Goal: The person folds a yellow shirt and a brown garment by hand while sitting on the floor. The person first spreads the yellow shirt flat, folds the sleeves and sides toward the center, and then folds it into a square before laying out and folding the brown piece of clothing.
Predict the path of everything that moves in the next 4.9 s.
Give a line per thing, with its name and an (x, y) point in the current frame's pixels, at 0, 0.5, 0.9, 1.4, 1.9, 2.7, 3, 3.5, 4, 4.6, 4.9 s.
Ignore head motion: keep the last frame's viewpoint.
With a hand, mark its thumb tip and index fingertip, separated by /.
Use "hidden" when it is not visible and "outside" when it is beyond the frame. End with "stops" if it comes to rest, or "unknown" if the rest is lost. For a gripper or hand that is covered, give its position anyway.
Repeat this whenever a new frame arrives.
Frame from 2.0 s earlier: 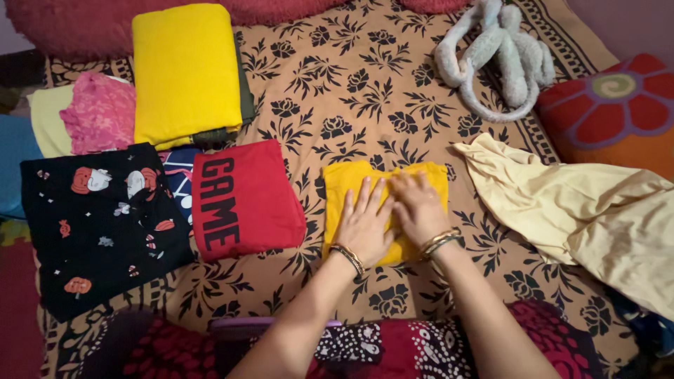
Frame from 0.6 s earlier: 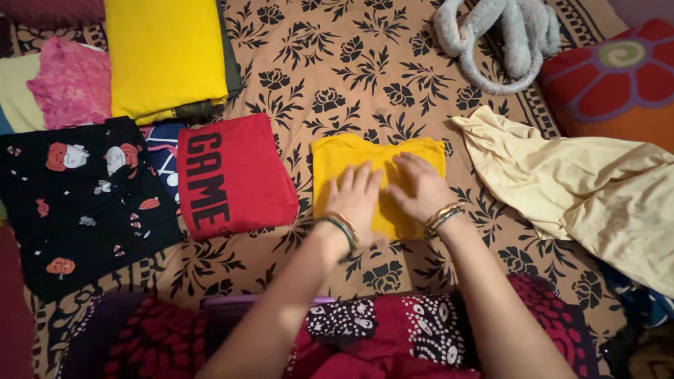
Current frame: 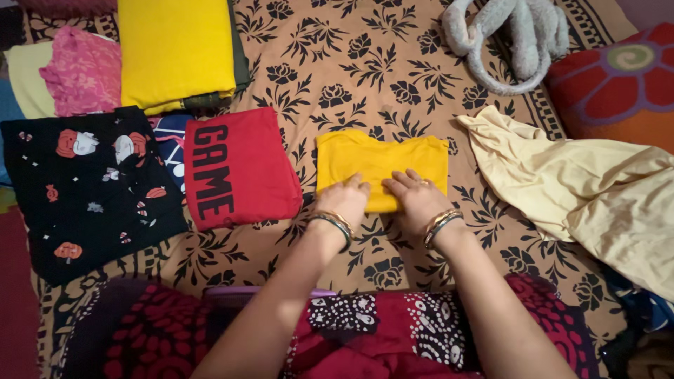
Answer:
mustard yellow garment: (381, 175) (398, 206) (374, 208) (380, 211) (382, 215) (376, 211) (377, 214) (377, 209) stops
left hand: (356, 202)/(362, 187) (338, 174)/(349, 157) (322, 165)/(308, 150) (352, 247)/(349, 213) (312, 211)/(319, 201) (314, 224)/(318, 225) (321, 246)/(322, 242) (359, 227)/(366, 196) (371, 237)/(333, 172) (372, 222)/(369, 187) (358, 216)/(332, 177)
right hand: (399, 213)/(387, 180) (464, 181)/(458, 163) (437, 163)/(444, 143) (416, 242)/(436, 211) (456, 223)/(453, 218) (441, 243)/(438, 229) (436, 261)/(433, 247) (365, 219)/(370, 186) (396, 194)/(413, 170) (379, 204)/(390, 176) (400, 200)/(421, 174)

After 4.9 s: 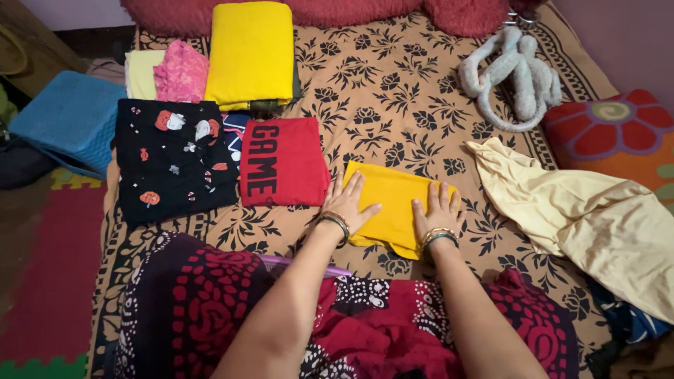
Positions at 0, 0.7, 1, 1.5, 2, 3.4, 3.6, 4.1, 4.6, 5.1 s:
mustard yellow garment: (395, 208) (400, 207) (400, 206) (398, 207) (381, 203) (375, 211) (375, 211) (375, 206) (390, 169) (369, 210)
left hand: (378, 207)/(359, 174) (358, 199)/(350, 200) (353, 202)/(350, 202) (355, 204)/(336, 196) (358, 182)/(373, 184) (386, 213)/(367, 178) (386, 213)/(363, 178) (385, 222)/(354, 189) (335, 192)/(348, 183) (352, 201)/(337, 201)
right hand: (415, 202)/(435, 182) (430, 209)/(442, 218) (432, 212)/(436, 209) (433, 203)/(453, 188) (361, 216)/(368, 187) (374, 225)/(381, 177) (372, 230)/(382, 179) (381, 210)/(392, 213) (391, 209)/(401, 177) (378, 213)/(386, 200)

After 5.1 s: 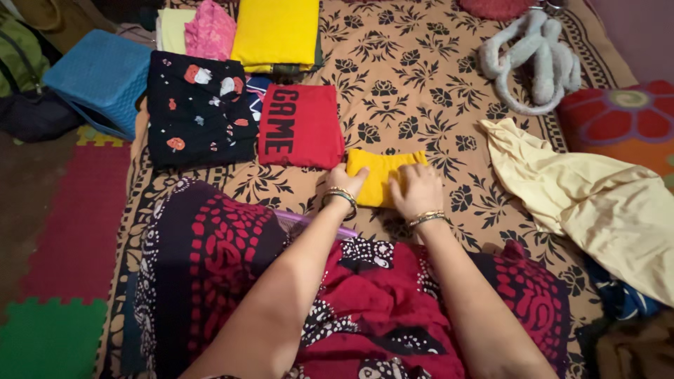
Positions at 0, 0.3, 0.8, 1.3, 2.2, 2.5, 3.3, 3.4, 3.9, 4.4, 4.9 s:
mustard yellow garment: (383, 178) (393, 182) (393, 182) (388, 186) (388, 186) (391, 189) (400, 165) (402, 156) (340, 165) (315, 155) (281, 75)
left hand: (367, 171)/(352, 171) (381, 178)/(375, 157) (392, 192)/(371, 161) (399, 206)/(373, 167) (386, 183)/(369, 160) (364, 175)/(343, 182) (316, 136)/(341, 142) (327, 146)/(370, 155) (333, 141)/(345, 135) (317, 129)/(321, 126) (264, 74)/(273, 82)
right hand: (392, 180)/(401, 169) (414, 170)/(434, 165) (431, 172)/(446, 159) (403, 173)/(414, 161) (402, 175)/(413, 159) (416, 178)/(428, 188) (433, 171)/(424, 155) (432, 167)/(423, 150) (415, 165)/(364, 168) (340, 149)/(333, 153) (312, 75)/(309, 69)

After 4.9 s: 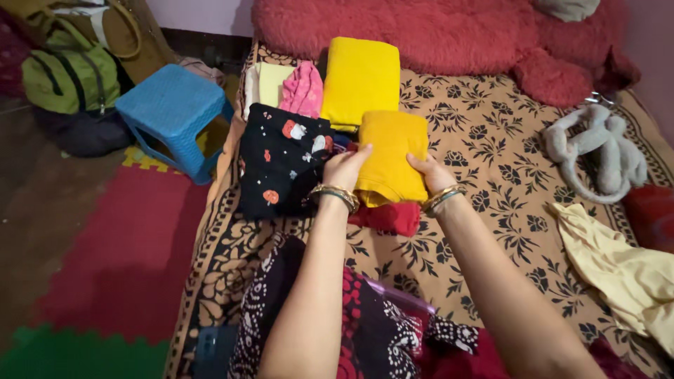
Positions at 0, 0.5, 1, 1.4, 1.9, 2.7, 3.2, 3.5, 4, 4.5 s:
mustard yellow garment: (392, 156) (376, 169) (372, 164) (372, 162) (380, 185) (385, 195) stops
pale yellow printed T-shirt: (619, 272) (619, 272) (619, 272) (619, 272) (619, 272) (657, 316) (445, 253) (431, 239) (427, 232) (448, 214)
left hand: (367, 149)/(370, 155) (368, 146)/(363, 167) (369, 150)/(368, 169) (371, 153)/(372, 166) (360, 162)/(360, 167) (391, 209)/(385, 205) (406, 237)/(411, 217) (416, 222)/(410, 204) (426, 272)/(410, 242) (441, 274)/(434, 245)
right hand: (411, 156)/(404, 147) (389, 178)/(388, 166) (386, 161)/(397, 144) (352, 180)/(359, 154) (450, 232)/(455, 214) (580, 270)/(578, 258) (484, 285)/(488, 264) (493, 299)/(512, 283) (512, 296)/(499, 298) (517, 258)/(505, 256)

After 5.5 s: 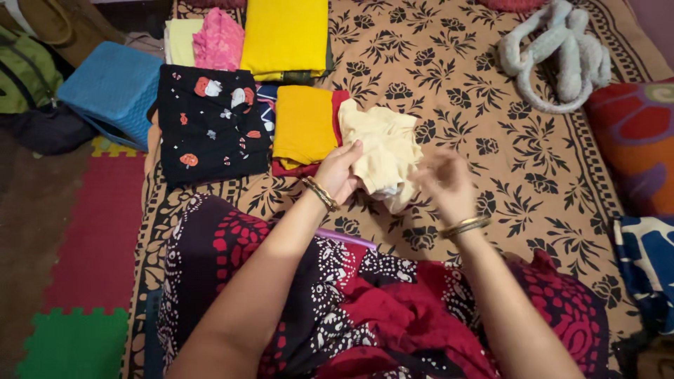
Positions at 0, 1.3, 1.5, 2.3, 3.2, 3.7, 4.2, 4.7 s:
pale yellow printed T-shirt: (381, 153) (437, 157) (428, 148) (404, 159) (409, 254) (453, 173) (502, 105) (501, 102)
left hand: (359, 143)/(376, 143) (332, 102)/(325, 78) (362, 131)/(347, 89) (417, 244)/(397, 221) (449, 158)/(459, 145) (286, 59)/(285, 62) outside outside
right hand: (418, 172)/(434, 150) (582, 134)/(592, 130) (498, 145)/(536, 111) (445, 160)/(452, 142) (417, 196)/(460, 148) outside outside outside

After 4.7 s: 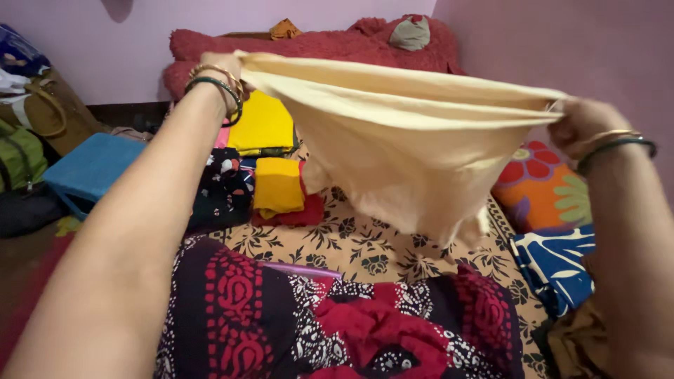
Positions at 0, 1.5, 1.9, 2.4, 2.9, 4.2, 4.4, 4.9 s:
pale yellow printed T-shirt: (400, 145) (366, 202) (364, 204) (362, 205) (360, 201) (359, 209) stops
left hand: (224, 56)/(231, 58) (261, 221)/(266, 219) (269, 227)/(274, 227) (270, 221)/(274, 220) (268, 221)/(270, 220) (288, 264)/(292, 263) (290, 260)/(294, 258) (293, 253)/(290, 248)
right hand: (558, 109)/(553, 111) (461, 249)/(462, 251) (438, 262)/(447, 260) (445, 268)/(446, 257) (461, 262)/(464, 263) (391, 290)/(388, 276) (380, 287)/(383, 279) (393, 256)/(390, 256)

